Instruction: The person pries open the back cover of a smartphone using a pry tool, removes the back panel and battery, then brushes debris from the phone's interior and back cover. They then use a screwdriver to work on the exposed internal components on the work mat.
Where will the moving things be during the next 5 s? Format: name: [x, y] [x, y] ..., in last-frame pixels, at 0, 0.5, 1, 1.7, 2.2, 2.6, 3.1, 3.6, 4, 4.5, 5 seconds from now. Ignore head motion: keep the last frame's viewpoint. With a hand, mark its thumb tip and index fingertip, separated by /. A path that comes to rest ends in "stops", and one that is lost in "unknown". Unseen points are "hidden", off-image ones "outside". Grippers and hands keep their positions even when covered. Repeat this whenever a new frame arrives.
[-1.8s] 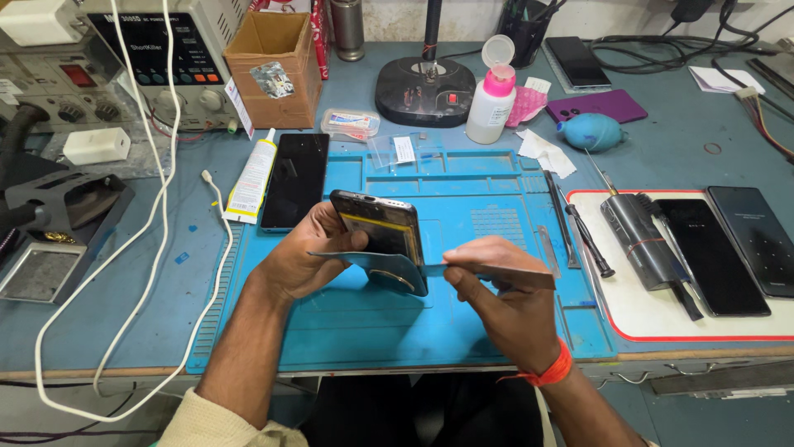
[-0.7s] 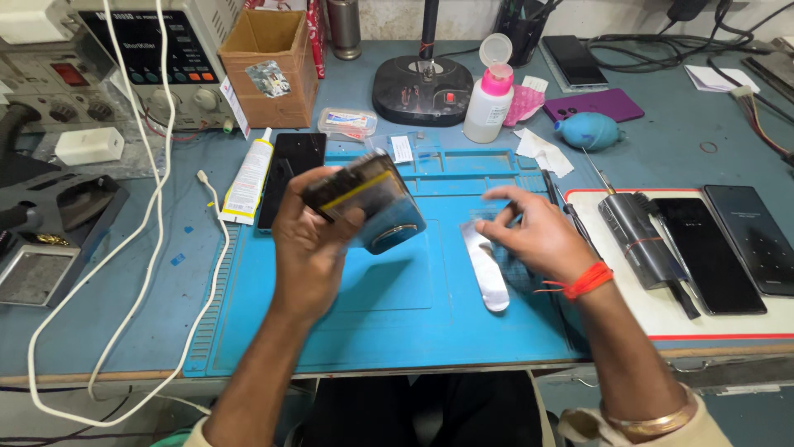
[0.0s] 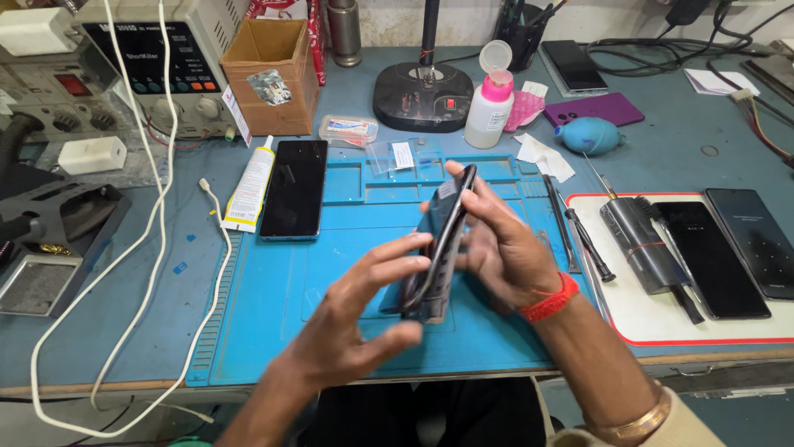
smartphone body with exposed battery: [444, 242] [419, 277] [422, 276] [422, 274] stops
phone back cover: [434, 261] [430, 281] [437, 277] [440, 276] [435, 275] stops
left hand: [422, 338]/[421, 264] [436, 267]/[424, 181] [437, 254]/[423, 183] [434, 249]/[422, 183] [437, 246]/[424, 180] [438, 242]/[427, 182] [437, 239]/[426, 181] stops
right hand: [470, 196]/[445, 167] [430, 236]/[420, 193] [435, 225]/[418, 187] [440, 221]/[419, 188] [436, 196]/[411, 185] [441, 191]/[413, 188] stops

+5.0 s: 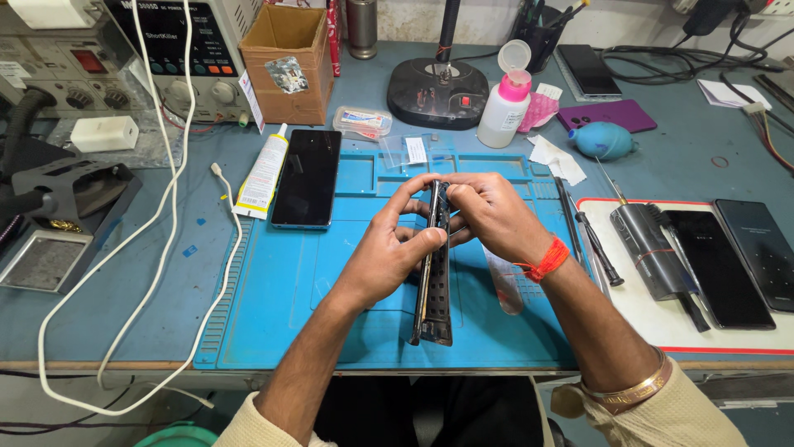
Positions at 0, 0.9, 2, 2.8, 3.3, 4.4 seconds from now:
left hand: [441, 236]/[435, 178] [441, 236]/[436, 176] [442, 236]/[436, 177] [438, 235]/[431, 177] [434, 233]/[418, 182] [433, 237]/[438, 180]
right hand: [454, 190]/[424, 185] [455, 190]/[425, 186] [456, 192]/[424, 185] [442, 190]/[424, 184] [439, 198]/[425, 181] [448, 204]/[429, 186]

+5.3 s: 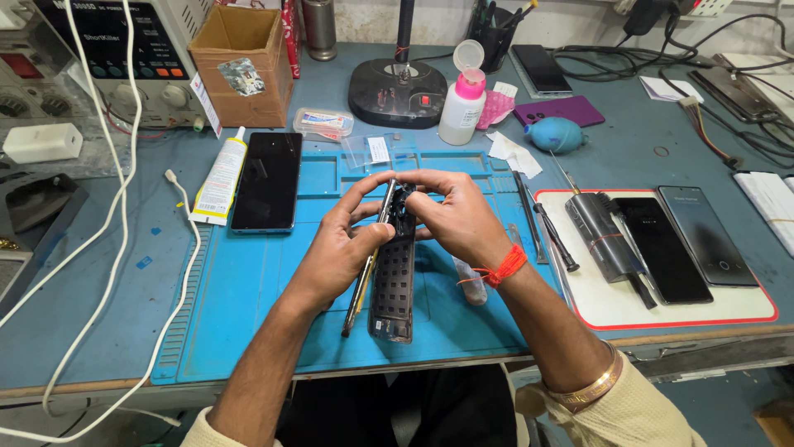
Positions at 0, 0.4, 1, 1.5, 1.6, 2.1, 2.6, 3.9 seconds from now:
left hand: [391, 232]/[393, 174] [390, 231]/[390, 173] [386, 229]/[386, 173] [386, 228]/[388, 174] [385, 229]/[387, 175] [386, 227]/[387, 174] [386, 227]/[386, 173] [380, 220]/[382, 171]
right hand: [409, 198]/[390, 181] [408, 198]/[391, 181] [412, 201]/[391, 184] [414, 203]/[393, 186] [416, 203]/[393, 186] [419, 203]/[395, 188] [422, 199]/[399, 189] [426, 197]/[403, 185]

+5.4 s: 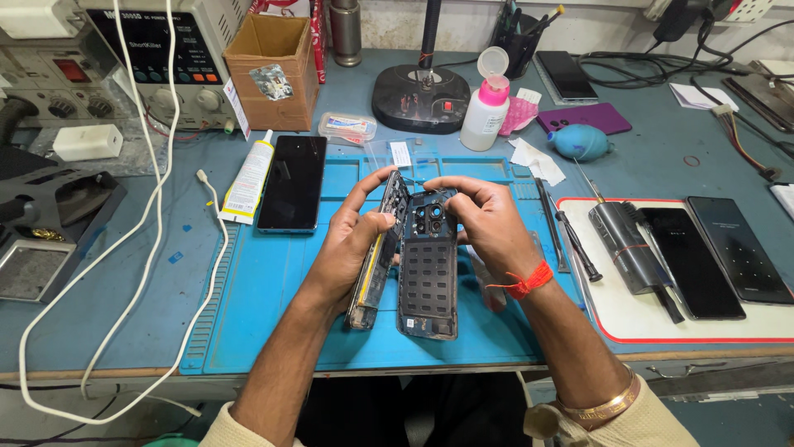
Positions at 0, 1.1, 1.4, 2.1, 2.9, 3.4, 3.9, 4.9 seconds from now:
smartphone body with exposed battery: [378, 252] [370, 244] [375, 244] [383, 251] [383, 252] [390, 259] [387, 252] [333, 244]
phone back cover: [429, 263] [433, 261] [445, 258] [497, 254] [544, 234] [527, 239] [522, 236] [501, 209]
left hand: [391, 215]/[394, 170] [361, 201]/[371, 161] [356, 202]/[375, 164] [360, 194]/[410, 186] [389, 239]/[394, 191] [393, 252]/[382, 196] [386, 245]/[383, 199] [262, 219]/[301, 179]
right hand: [447, 199]/[424, 189] [461, 199]/[438, 186] [477, 196]/[454, 178] [502, 190]/[491, 172] [560, 173]/[556, 153] [540, 183]/[537, 157] [535, 185]/[534, 154] [623, 185]/[626, 169]

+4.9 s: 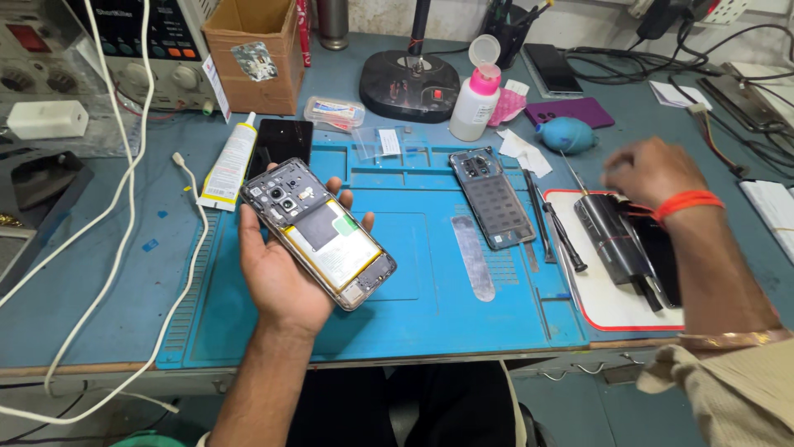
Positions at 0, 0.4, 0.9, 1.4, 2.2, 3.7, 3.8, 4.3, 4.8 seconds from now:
smartphone body with exposed battery: [319, 233] [322, 236] [299, 248] [244, 318] [206, 352] [219, 341] [208, 353] [188, 326] [88, 320]
black cleaning brush: [643, 277] [641, 263] [574, 180] [222, 225] [124, 281] [106, 318] [107, 340] [116, 369] [202, 328]
left hand: [244, 206]/[286, 165] [249, 206]/[283, 162] [235, 184]/[285, 143] [217, 228]/[290, 221] [149, 267]/[226, 264] [149, 272]/[215, 260] [139, 268]/[199, 261] [77, 276]/[157, 232] outside
right hand: [605, 179]/[608, 164] [622, 223]/[627, 226] [575, 173]/[564, 161] [265, 213]/[274, 196] [154, 298]/[164, 282] [175, 320]/[166, 313] [185, 319]/[169, 318] [154, 414]/[154, 388] [190, 346]/[195, 338]

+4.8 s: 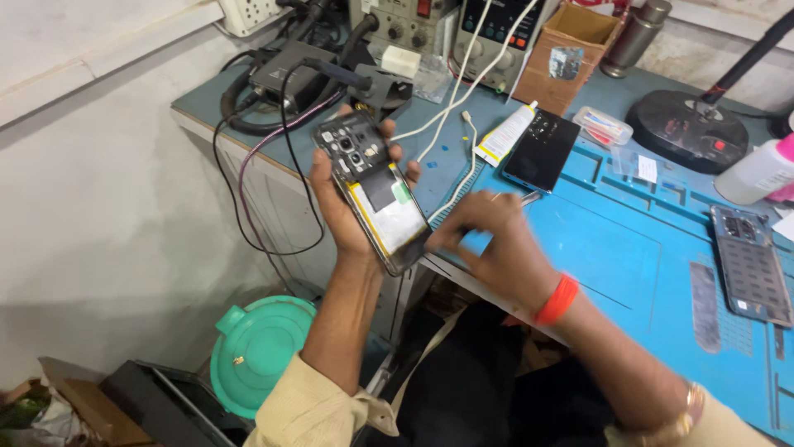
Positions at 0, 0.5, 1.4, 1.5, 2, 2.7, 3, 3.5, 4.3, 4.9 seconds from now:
smartphone body with exposed battery: [375, 192] [381, 182] [410, 182] [417, 182] [445, 194] [444, 192] [481, 212] [675, 343] [595, 207] [611, 214]
phone back cover: [751, 263] [751, 263] [751, 263] [751, 263] [751, 263] [751, 263] [751, 263] [751, 263] [752, 268] [712, 219]
black cleaning brush: [478, 223] [476, 213] [516, 214] [493, 241] [505, 216] [512, 250] [614, 286] outside outside [783, 289]
left hand: [317, 154]/[347, 110] [316, 148]/[339, 100] [354, 143]/[381, 104] [366, 145]/[386, 106] [407, 152]/[419, 107] [399, 149]/[420, 106] [417, 164]/[452, 122] [575, 250]/[653, 201] [610, 209]/[602, 147] [621, 179]/[607, 155]
right hand: [426, 242]/[433, 238] [438, 234]/[445, 230] [474, 234]/[482, 235] [463, 246]/[474, 242] [471, 237]/[486, 230] [463, 259]/[480, 258] [580, 292]/[593, 288] outside [766, 288]/[770, 288] [729, 259]/[723, 256]

